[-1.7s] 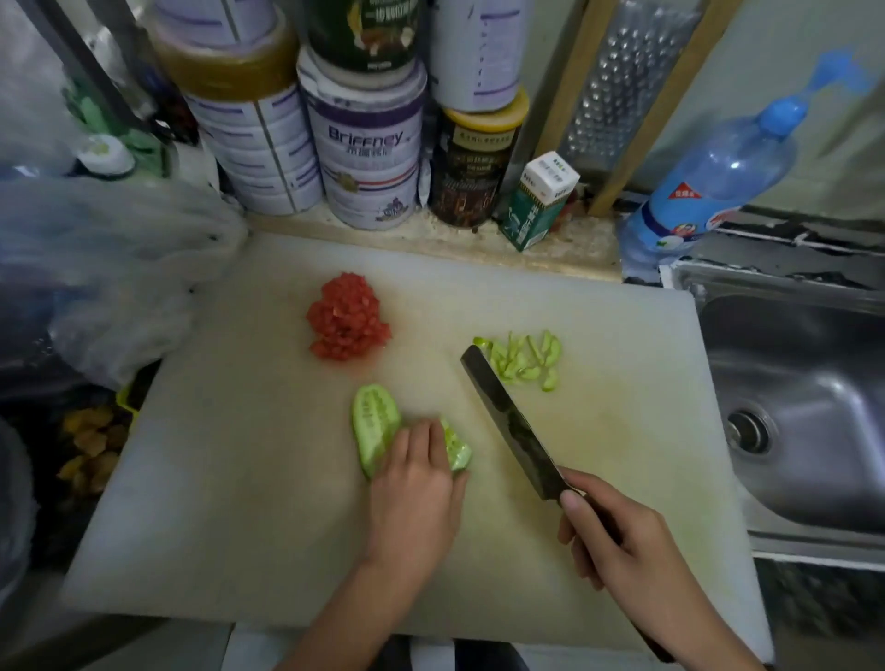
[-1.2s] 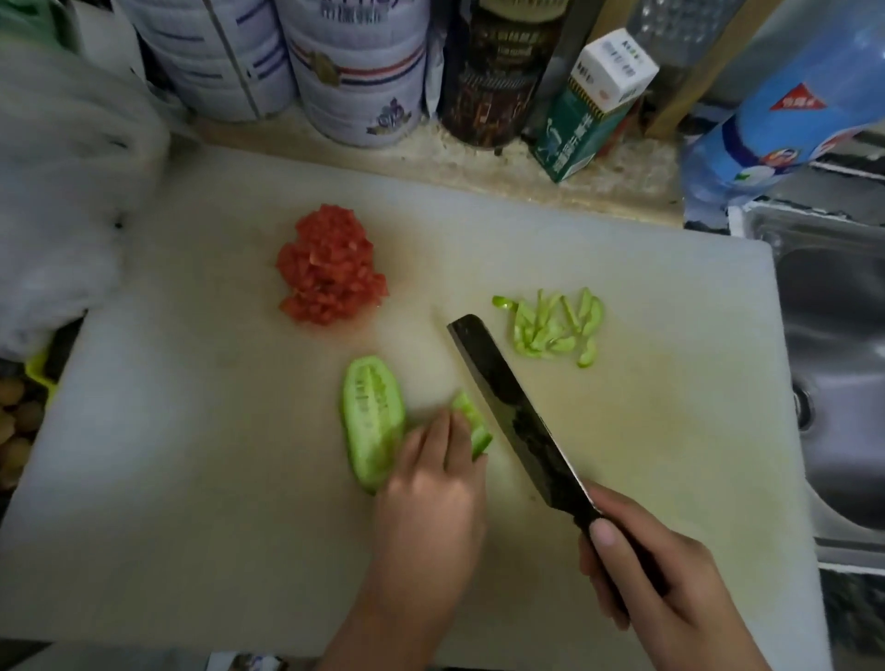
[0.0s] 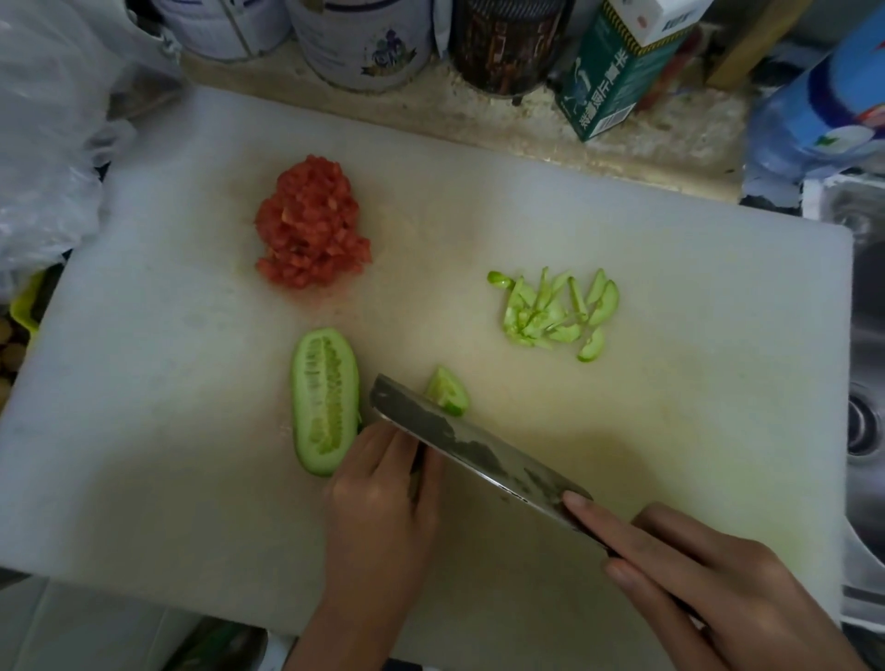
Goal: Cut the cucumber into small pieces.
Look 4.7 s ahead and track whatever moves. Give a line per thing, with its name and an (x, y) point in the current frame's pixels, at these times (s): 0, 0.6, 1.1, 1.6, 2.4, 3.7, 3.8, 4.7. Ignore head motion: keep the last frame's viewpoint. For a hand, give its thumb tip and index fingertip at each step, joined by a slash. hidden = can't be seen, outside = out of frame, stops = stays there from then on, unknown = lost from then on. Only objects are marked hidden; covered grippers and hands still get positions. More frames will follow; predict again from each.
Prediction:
black kitchen knife: (532, 481) (497, 433) (508, 482) (517, 485) (501, 455) (519, 500) (523, 502) (525, 508)
long cucumber slice: hidden (453, 387) (468, 442) (484, 440) (494, 438) (520, 499) (525, 500) (527, 505)
left hand: (426, 434)/(425, 437) (442, 433)/(434, 422) (443, 448)/(435, 419) (429, 435)/(425, 438) (437, 438)/(430, 428) (419, 444)/(419, 434) (419, 444)/(420, 437) (417, 442)/(417, 447)
right hand: (606, 553)/(561, 489) (550, 485)/(524, 430) (587, 547)/(545, 480) (591, 563)/(552, 495) (567, 515)/(538, 455) (596, 580)/(557, 504) (598, 581)/(560, 506) (601, 591)/(562, 513)

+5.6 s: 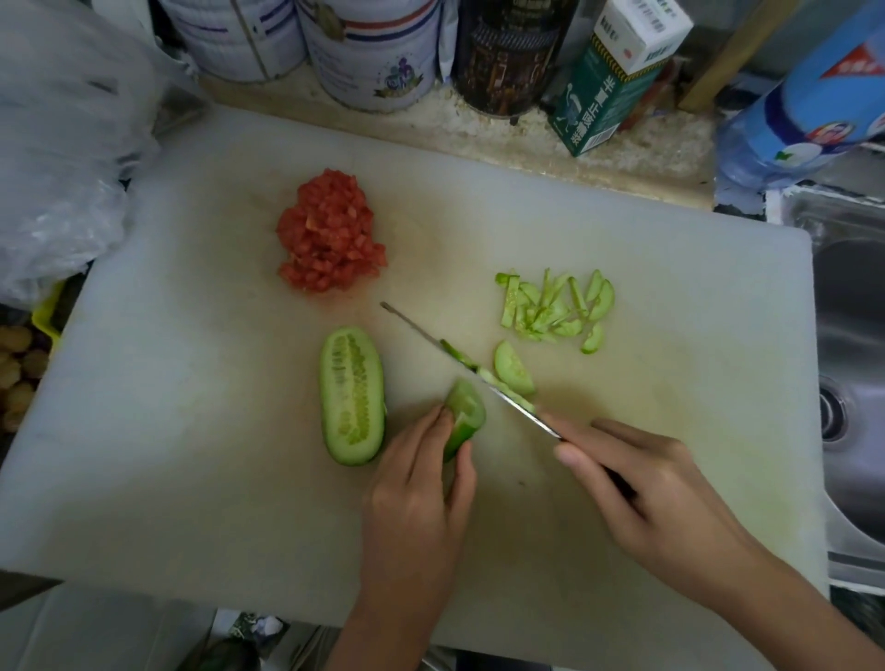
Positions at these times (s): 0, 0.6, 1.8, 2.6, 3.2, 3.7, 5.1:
black kitchen knife: (516, 405) (545, 489) (542, 500) (576, 519) (577, 512) (568, 491) (577, 529)
cucumber piece with tapered end: (462, 416) hidden (450, 471) (468, 480) (485, 472) (485, 462) (483, 491)
long cucumber slice: (509, 393) (549, 496) (549, 506) (583, 526) (578, 516) (566, 481) (577, 535)
left hand: (465, 442)/(450, 414) (429, 443)/(430, 453) (460, 461)/(450, 430) (473, 464)/(464, 463) (484, 474)/(471, 452) (475, 489)/(461, 461) (481, 490)/(468, 474)
right hand: (564, 441)/(530, 398) (616, 554)/(579, 491) (620, 565)/(577, 495) (650, 593)/(607, 522) (639, 587)/(605, 519) (625, 540)/(589, 480) (636, 610)/(602, 539)

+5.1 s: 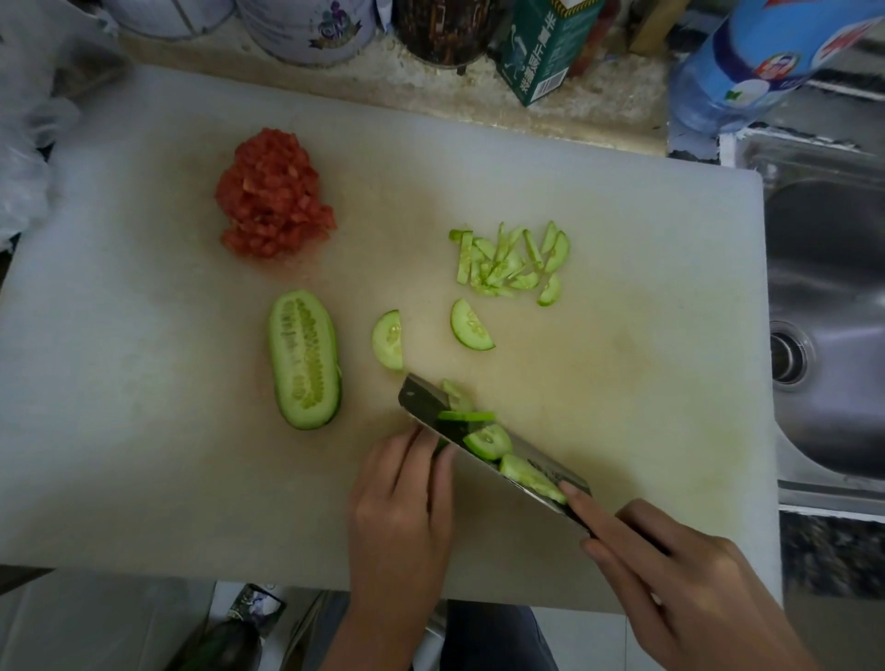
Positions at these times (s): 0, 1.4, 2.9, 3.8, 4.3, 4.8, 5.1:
black kitchen knife: (532, 473) (538, 495) (547, 523) (515, 462) (570, 416) (608, 405) (641, 392)
cucumber piece with tapered end: (442, 445) hidden hidden (438, 433) (374, 429) (365, 434) (365, 434)
long cucumber slice: (532, 479) (540, 503) (551, 532) (516, 460) (557, 428) (623, 438) (646, 436)
half-moon cucumber slice: (466, 415) (511, 354) stops
half-moon cucumber slice: hidden hidden (466, 459) (467, 352) stops
small cucumber slice: hidden (456, 435) (484, 392) stops
half-moon cucumber slice: (487, 441) (487, 464) (497, 491) (475, 422) (510, 382) (551, 364) (576, 353)
half-moon cucumber slice: hidden hidden hidden (445, 391) (478, 344) (504, 337) (522, 331)
left hand: (439, 443)/(428, 431) (417, 448)/(423, 428) (420, 448)/(422, 465) (433, 446)/(421, 425) (365, 466)/(354, 442) (591, 427)/(577, 386) (598, 427)/(603, 386)
right hand: (588, 542)/(557, 480) (609, 558)/(567, 499) (620, 587)/(575, 525) (563, 518)/(537, 471) (609, 498)/(587, 439) (645, 479)/(620, 420) (685, 461)/(652, 403)

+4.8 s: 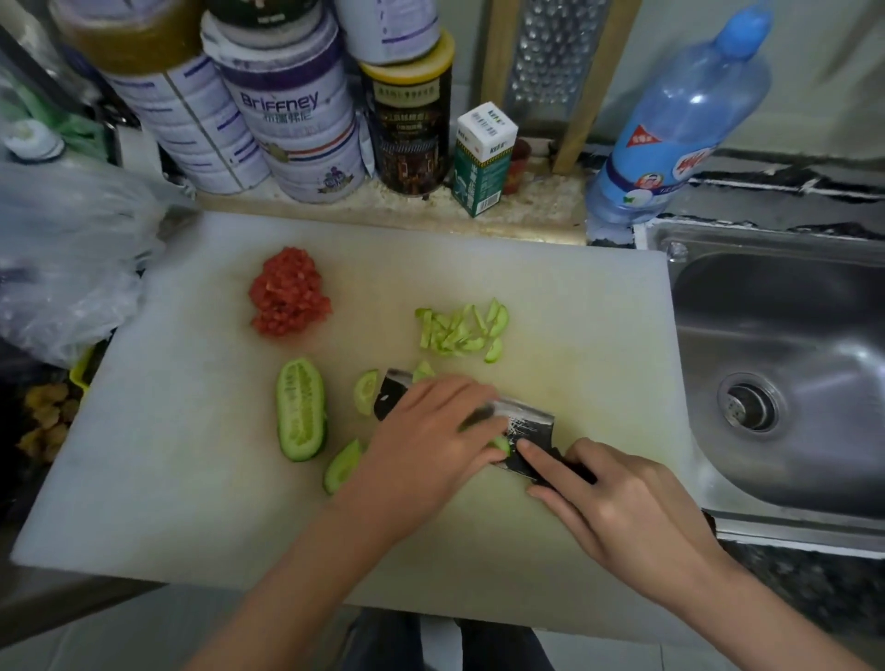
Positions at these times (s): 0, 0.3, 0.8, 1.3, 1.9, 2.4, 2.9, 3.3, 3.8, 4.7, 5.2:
black kitchen knife: (514, 432) (541, 421) (577, 401) (634, 434) (622, 435) (654, 438) (641, 446) (625, 461) (618, 463) (594, 463) (539, 468)
long cucumber slice: (499, 445) (525, 447) (552, 428) (552, 428) (552, 428) (552, 428) (552, 428) (552, 428) (552, 428) (552, 428) hidden
half-moon cucumber slice: (475, 403) (493, 394) (524, 379) (580, 412) (591, 416) (525, 428) (518, 438) hidden hidden hidden hidden
half-moon cucumber slice: (438, 383) (451, 378) (505, 357) (563, 387) (547, 377) (584, 383) (568, 391) (543, 403) (520, 418) (512, 432) (508, 436)
left hand: (498, 447)/(496, 419) (512, 451)/(518, 419) (518, 407)/(526, 409) (510, 390)/(499, 385) (589, 411)/(576, 401) (522, 440)/(522, 438) (496, 425)/(485, 419) (540, 413)/(530, 394) (514, 432)/(517, 410) (504, 467)/(506, 420) (514, 463)/(518, 397)
right hand: (538, 485)/(529, 445) (570, 471)/(556, 431) (608, 448)/(593, 414) (673, 490)/(656, 453) (660, 487)/(643, 449) (681, 500)/(670, 460) (669, 511)/(656, 473) (665, 518)/(649, 476) (653, 524)/(639, 482) (625, 528)/(606, 495) (555, 516)/(533, 481)

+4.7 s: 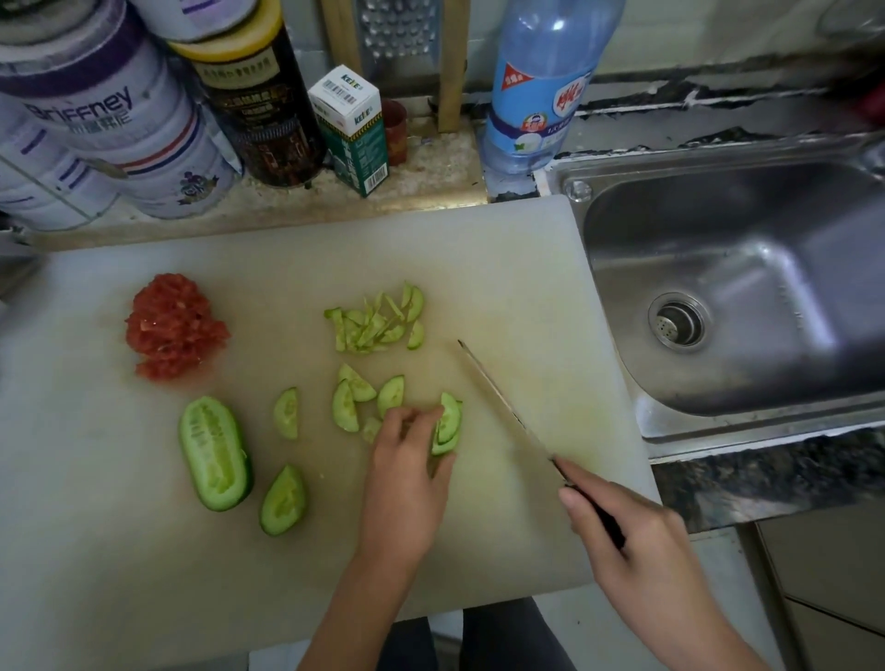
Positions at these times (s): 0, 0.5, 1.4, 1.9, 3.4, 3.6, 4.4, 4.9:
black kitchen knife: (528, 432) (478, 450) (450, 452) (444, 454) (491, 446) (481, 447) (518, 389) (466, 441)
long cucumber slice: (445, 441) hidden hidden hidden (449, 434) (449, 436) (467, 331) (467, 331)
half-moon cucumber slice: (448, 416) (445, 421) (430, 423) (434, 421) (443, 423) (443, 422) (455, 317) (455, 317)
left hand: (450, 453)/(442, 405) (459, 445)/(450, 377) (438, 436)/(439, 395) (438, 437)/(442, 401) (459, 463)/(449, 411) (461, 462)/(439, 405) (449, 380)/(438, 349) (412, 403)/(383, 363)
right hand: (566, 491)/(546, 460) (500, 496)/(475, 464) (464, 508)/(450, 460) (449, 496)/(446, 454) (512, 499)/(486, 475) (502, 496)/(472, 479) (546, 437)/(515, 427) (500, 491)/(472, 472)

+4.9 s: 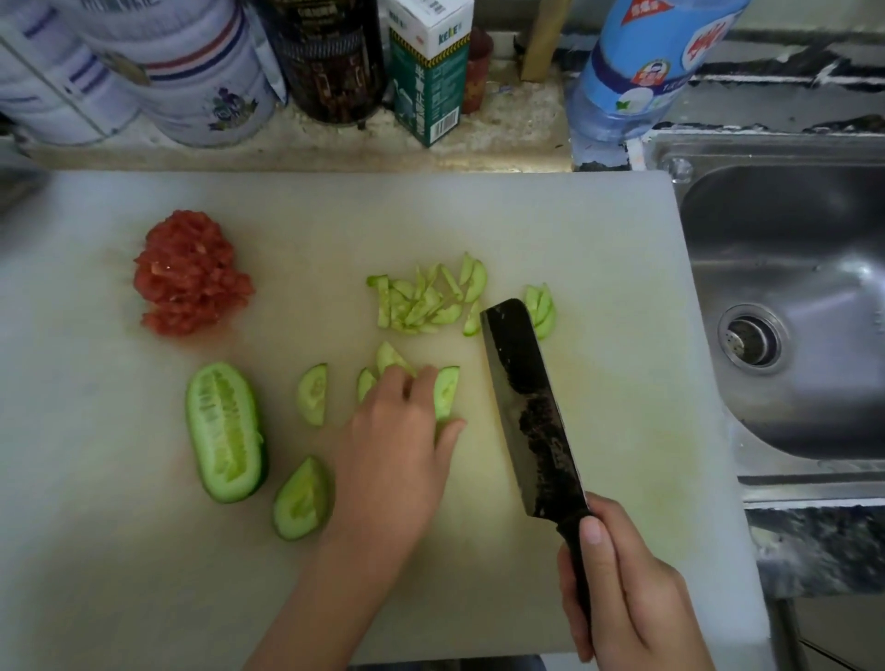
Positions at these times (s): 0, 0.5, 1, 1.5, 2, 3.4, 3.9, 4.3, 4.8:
black kitchen knife: (545, 463) (559, 463) (547, 451) (586, 463) (567, 472) (582, 485) (567, 481) (582, 476) (587, 476)
half-moon cucumber slice: (393, 358) (393, 358) (393, 358) (393, 358) (393, 358) (393, 358) (397, 373) (432, 376) (486, 409)
half-moon cucumber slice: (445, 393) (478, 418) (478, 418) (478, 418) (478, 418) (478, 418) (478, 418) (478, 418) hidden
half-moon cucumber slice: (365, 383) (372, 394) (380, 404) (480, 407) (479, 414) (479, 414) (479, 414) (479, 414) hidden
small cucumber slice: (415, 427) (415, 427) (415, 427) (415, 427) (415, 427) (478, 415) (474, 413) (474, 413) hidden
left hand: (465, 401)/(434, 348) (441, 402)/(416, 392) (390, 393)/(373, 375) (481, 400)/(481, 374) (424, 446)/(378, 408) (481, 394)/(469, 369) (417, 376)/(387, 341) (413, 357)/(424, 336) (475, 385)/(482, 371)
right hand: (595, 541)/(547, 504) (601, 539)/(560, 497) (587, 526)/(547, 486) (630, 541)/(584, 501) (626, 561)/(571, 504) (624, 572)/(577, 523) (614, 569)/(566, 516) (627, 558)/(581, 510) (633, 562)/(584, 521)

